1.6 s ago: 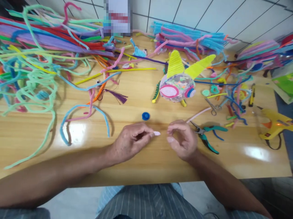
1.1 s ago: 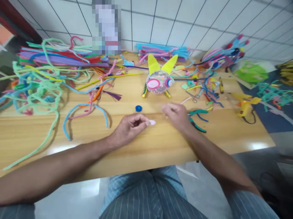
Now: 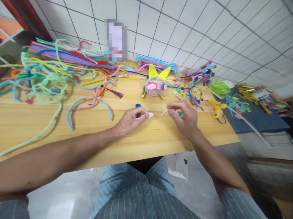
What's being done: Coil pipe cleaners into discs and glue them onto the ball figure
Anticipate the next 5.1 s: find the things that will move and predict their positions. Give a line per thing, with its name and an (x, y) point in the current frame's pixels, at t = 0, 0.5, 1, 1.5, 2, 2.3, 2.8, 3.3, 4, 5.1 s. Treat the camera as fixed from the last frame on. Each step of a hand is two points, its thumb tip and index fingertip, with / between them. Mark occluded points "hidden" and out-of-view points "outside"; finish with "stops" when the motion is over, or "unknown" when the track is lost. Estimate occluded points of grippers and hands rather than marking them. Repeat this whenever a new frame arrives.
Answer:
right hand: (168, 109)/(167, 107) (154, 115)/(151, 112) (152, 117)/(152, 112) (153, 116)/(154, 113) (151, 115)/(153, 116) (152, 115)/(153, 115) (152, 115)/(153, 115) (152, 115)/(153, 116) (151, 115)/(152, 115) (153, 112)/(155, 111)

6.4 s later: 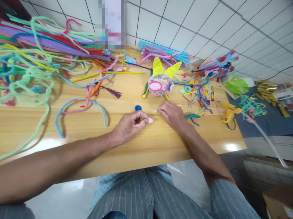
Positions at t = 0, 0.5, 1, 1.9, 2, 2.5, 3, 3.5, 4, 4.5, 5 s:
short pale pink pipe cleaner: (165, 108) (169, 103) stops
right hand: (159, 109)/(157, 112) (152, 119)/(150, 118) (150, 120)/(150, 120) (150, 120)/(150, 121) (150, 121)/(150, 120) (150, 122)/(151, 122) (151, 122)/(150, 121) (151, 123)/(150, 122) (151, 123)/(150, 119) (153, 122)/(152, 119) (154, 121)/(154, 117)

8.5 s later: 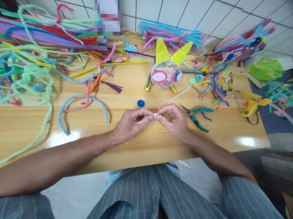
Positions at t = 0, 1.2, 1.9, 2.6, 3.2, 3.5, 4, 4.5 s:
right hand: (156, 115)/(159, 115) (156, 116)/(153, 112) (155, 117)/(153, 119) (155, 117)/(152, 119) (156, 118)/(153, 118) (156, 117)/(153, 118) (156, 117)/(154, 114) (157, 117)/(155, 117)

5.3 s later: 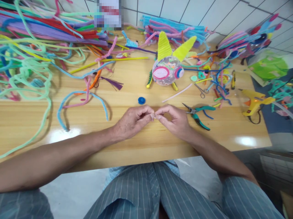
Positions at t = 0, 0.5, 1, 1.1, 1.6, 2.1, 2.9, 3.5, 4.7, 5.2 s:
small pale pink coiled disc: (155, 114) (155, 114) (156, 114) (156, 113) (155, 113) (157, 112) (157, 112) (154, 116) (154, 110) (152, 108)
left hand: (153, 116)/(152, 121) (155, 115)/(153, 120) (155, 114)/(151, 118) (155, 112)/(151, 116) (158, 115)/(153, 117) (158, 115)/(156, 117) (157, 114)/(153, 119) (154, 117)/(152, 123) (156, 112)/(150, 114) (154, 108)/(147, 111)
right hand: (156, 115)/(156, 116) (155, 116)/(156, 113) (166, 106)/(166, 111) (164, 107)/(163, 112) (157, 114)/(155, 113) (157, 114)/(156, 111) (158, 115)/(158, 108) (156, 118)/(155, 116) (167, 103)/(169, 102) (203, 98)/(187, 107)

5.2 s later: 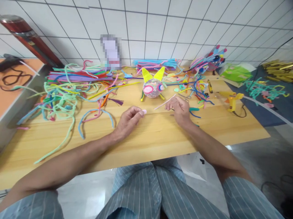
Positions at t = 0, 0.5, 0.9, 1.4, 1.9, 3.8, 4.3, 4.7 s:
small pale pink coiled disc: (144, 112) (137, 102) (153, 114) (133, 115) (138, 120) (137, 128) stops
dark blue coiled disc: (138, 110) (138, 110) (138, 110) (138, 110) (138, 110) (138, 110) (139, 111) (148, 113)
short pale pink pipe cleaner: (165, 102) (165, 102) (165, 103) (195, 85) hidden hidden hidden hidden
yellow hot glue gun: (232, 100) (232, 100) (232, 100) (232, 100) (232, 100) (160, 103) (168, 102) (169, 107)
left hand: (144, 111)/(142, 115) (136, 101)/(133, 105) (153, 114)/(149, 116) (134, 115)/(131, 117) (139, 119)/(134, 120) (135, 126)/(136, 125) (138, 113)/(138, 111) (148, 115)/(147, 112)
right hand: (172, 97)/(169, 107) (177, 102)/(176, 99) (149, 118)/(148, 117) (216, 78)/(214, 79) (195, 110)/(194, 108) (159, 109)/(159, 110) (167, 109)/(171, 111) (169, 111)/(170, 114)

